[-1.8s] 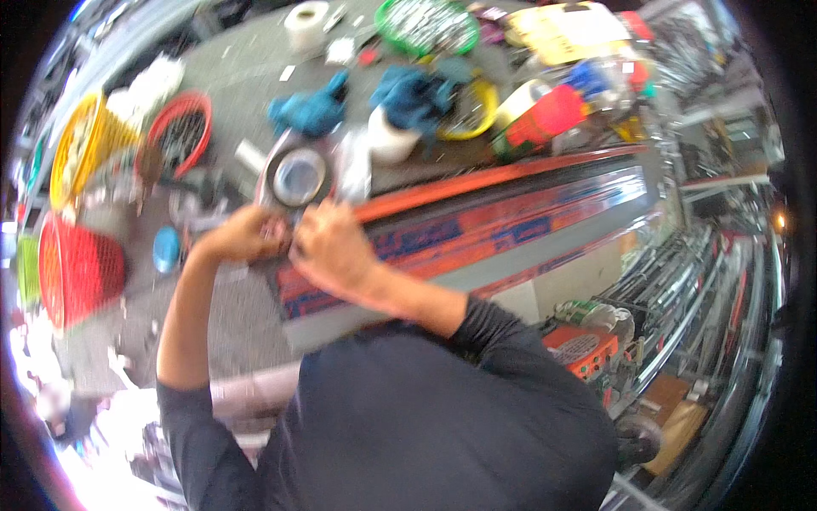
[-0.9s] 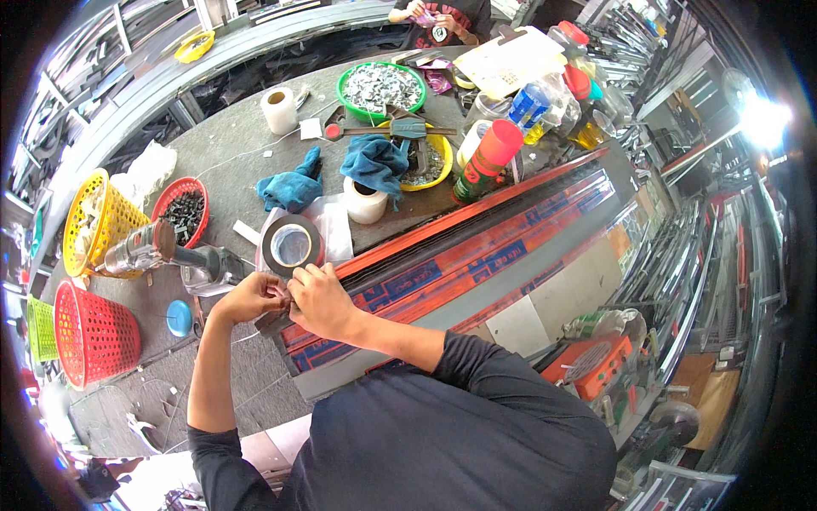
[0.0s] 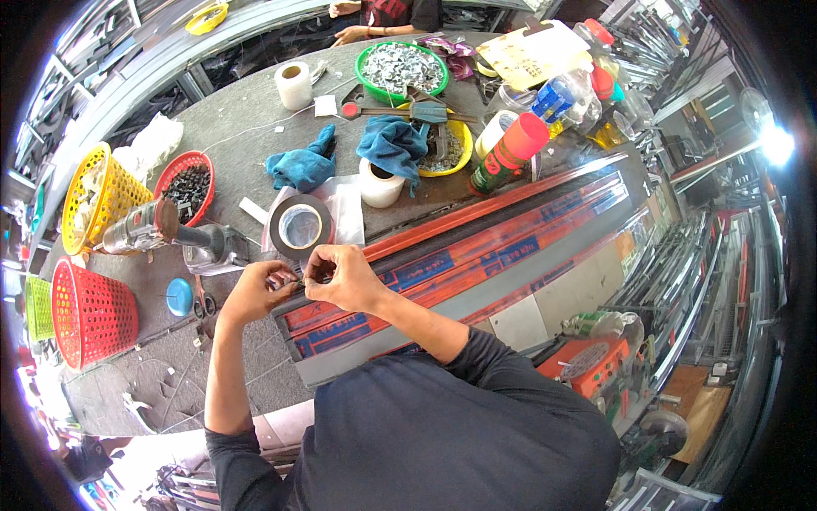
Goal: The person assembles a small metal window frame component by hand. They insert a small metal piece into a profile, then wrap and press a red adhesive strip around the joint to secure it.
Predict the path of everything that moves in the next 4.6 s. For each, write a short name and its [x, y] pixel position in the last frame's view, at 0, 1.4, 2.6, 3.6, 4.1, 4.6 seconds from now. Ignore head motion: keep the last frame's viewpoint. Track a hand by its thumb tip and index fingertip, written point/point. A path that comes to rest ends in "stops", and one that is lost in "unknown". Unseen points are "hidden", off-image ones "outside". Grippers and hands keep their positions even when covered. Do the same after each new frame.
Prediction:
thin gray cord: [255, 363] [244, 451] [233, 421] [231, 398] stops
left hand: [295, 289]/[294, 282] [312, 293]/[312, 286] [309, 325]/[309, 314] [305, 314]/[306, 312] [306, 307]/[306, 300] [306, 307]/[306, 304]
right hand: [307, 287]/[312, 282] [310, 286]/[311, 285] [319, 325]/[318, 320] [313, 324]/[315, 312] [314, 308]/[315, 302] [314, 309]/[316, 303]

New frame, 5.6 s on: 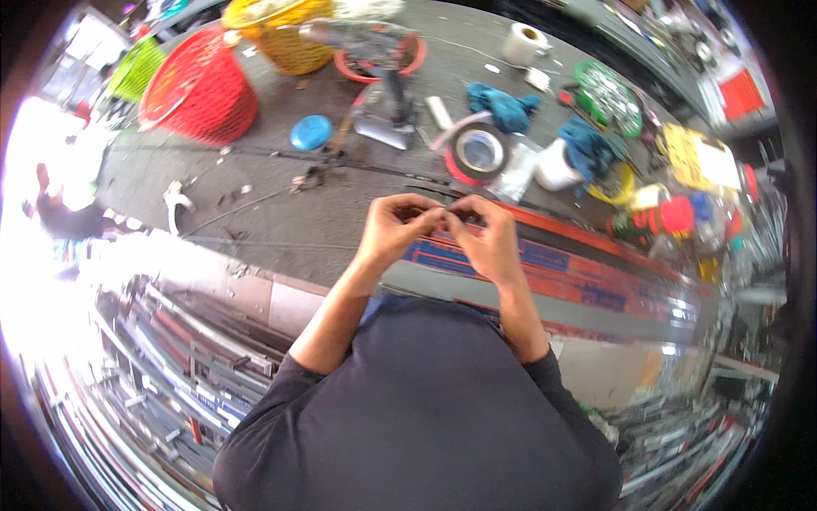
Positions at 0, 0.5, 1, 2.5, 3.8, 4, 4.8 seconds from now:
small silver metal clip: hidden hidden hidden [374, 192] [416, 212] [418, 216] [418, 222]
thin gray cord: [294, 244] [298, 247] [303, 246] [270, 235] [295, 240] stops
left hand: [439, 214]/[440, 210] [447, 213]/[446, 210] [414, 194]/[410, 189] [362, 197]/[370, 184] [408, 223]/[411, 207] [410, 231]/[414, 210] [415, 238]/[418, 217]
right hand: [446, 217]/[447, 212] [449, 217]/[450, 215] [448, 204]/[448, 206] [430, 216]/[433, 214] [434, 228]/[439, 220] [430, 232]/[434, 223] [430, 233]/[433, 225]

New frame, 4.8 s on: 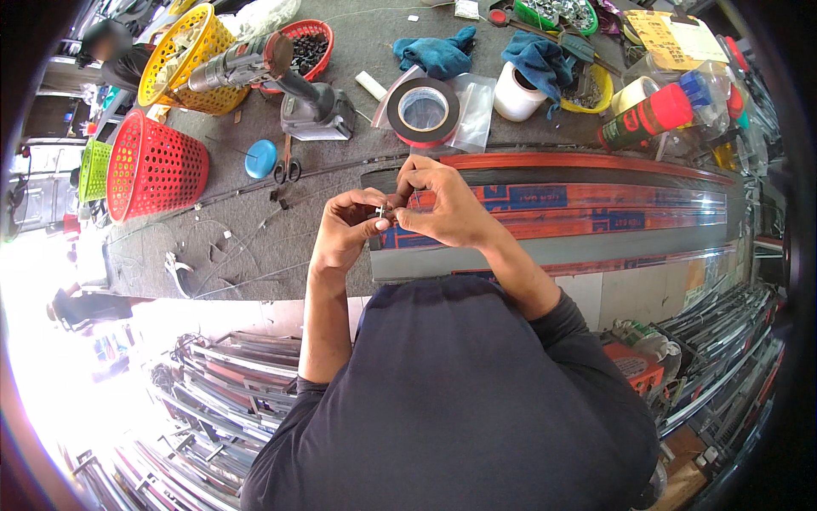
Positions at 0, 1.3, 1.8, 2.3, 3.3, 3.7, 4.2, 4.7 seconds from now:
small silver metal clip: [382, 211] [383, 207] [381, 209] [382, 212] [384, 213] [386, 214] [411, 203] [411, 193]
thin gray cord: [271, 275] [271, 271] [273, 270] [272, 274] [272, 273] [267, 276] [257, 283] [273, 273]
left hand: [385, 227]/[381, 204] [388, 223]/[382, 203] [388, 222]/[381, 202] [391, 229]/[382, 206] [391, 228]/[382, 207] [395, 227]/[390, 206] [411, 216]/[406, 201] [410, 216]/[402, 195]
right hand: [397, 217]/[399, 208] [395, 214]/[396, 206] [398, 216]/[404, 205] [397, 220]/[401, 208] [397, 214]/[403, 206] [400, 222]/[406, 207] [415, 211]/[415, 203] [409, 210]/[413, 201]

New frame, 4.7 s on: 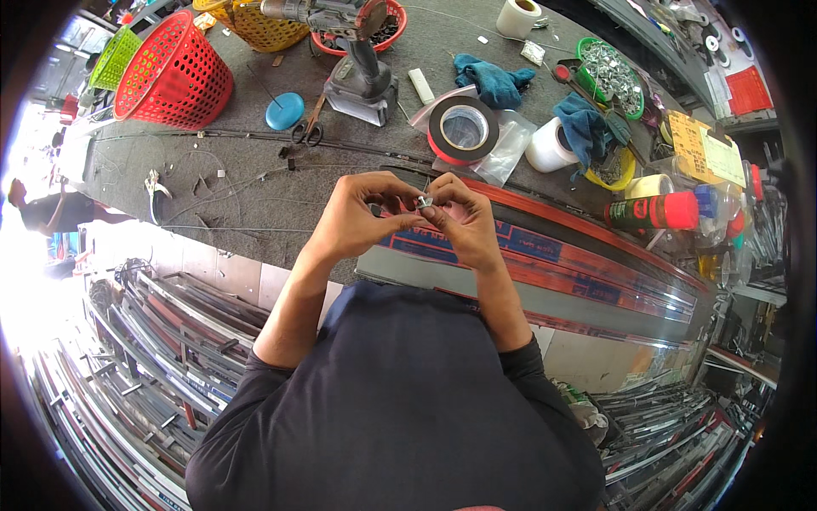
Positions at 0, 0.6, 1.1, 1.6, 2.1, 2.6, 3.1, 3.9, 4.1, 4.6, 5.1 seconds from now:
small silver metal clip: [425, 201] [426, 201] [415, 200] [428, 203] [428, 193] [436, 203] [447, 199] [452, 199] [450, 192] stops
left hand: [417, 221]/[416, 199] [410, 208]/[411, 199] [405, 208]/[401, 202] [420, 205]/[419, 198] [420, 201]/[419, 199] [432, 215]/[436, 206] [437, 205]/[440, 198] [443, 200]/[442, 196] [444, 196]/[442, 193] [448, 200]/[444, 197] [440, 196]/[436, 188]
right hand: [418, 216]/[424, 209] [420, 214]/[422, 207] [417, 221]/[419, 201] [422, 215]/[425, 205] [448, 213]/[456, 205] [458, 190]/[464, 190] [453, 201]/[458, 198] [451, 200]/[455, 197] [450, 198]/[456, 195] [452, 209]/[455, 200] [453, 201]/[457, 190]

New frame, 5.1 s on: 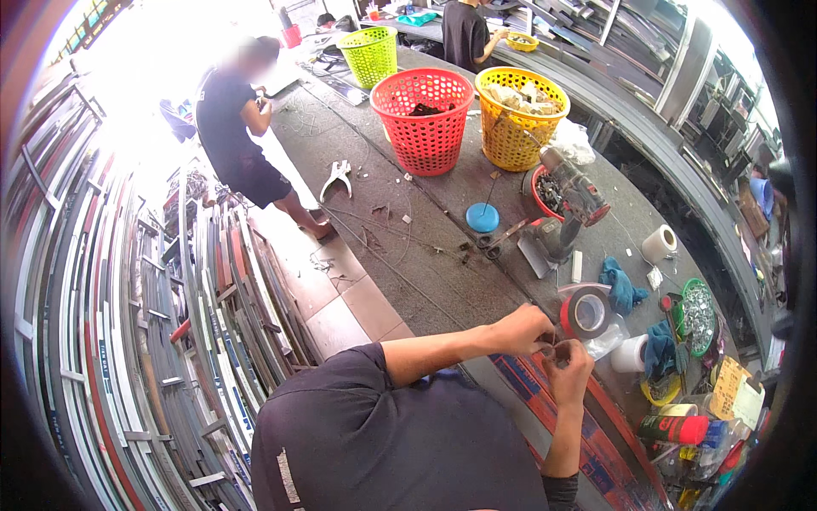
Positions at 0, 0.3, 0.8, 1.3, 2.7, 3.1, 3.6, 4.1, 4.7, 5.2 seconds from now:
small silver metal clip: [553, 347] [551, 351] [551, 343] hidden [547, 352] [548, 338] [546, 335] stops
thin gray cord: [415, 287] [420, 295] [415, 292] [412, 283] [428, 291] [432, 290] [428, 286] [427, 286] [428, 289] [421, 287]

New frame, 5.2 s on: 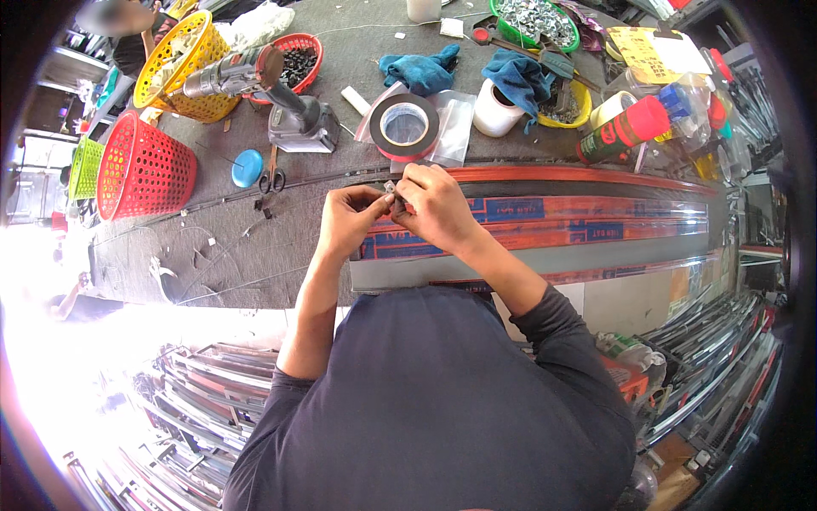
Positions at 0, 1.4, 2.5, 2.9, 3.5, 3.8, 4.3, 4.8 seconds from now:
small silver metal clip: [389, 188] [394, 181] hidden hidden [408, 187] hidden hidden hidden
thin gray cord: [255, 286] [247, 287] [249, 284] [243, 278] [246, 271] [252, 272] [249, 283] [253, 281]
left hand: [389, 200]/[389, 202] [334, 195]/[331, 187] [323, 196]/[318, 194] [326, 202]/[320, 201] [325, 206]/[319, 204] [326, 202]/[320, 201] [329, 194]/[322, 193] [326, 193]/[320, 193]
right hand: [396, 205]/[402, 195] [389, 190]/[396, 176] [407, 182]/[415, 175] [405, 201]/[417, 175] [404, 203]/[410, 171] [474, 186]/[482, 172] [482, 184]/[488, 181] [482, 181]/[488, 180]

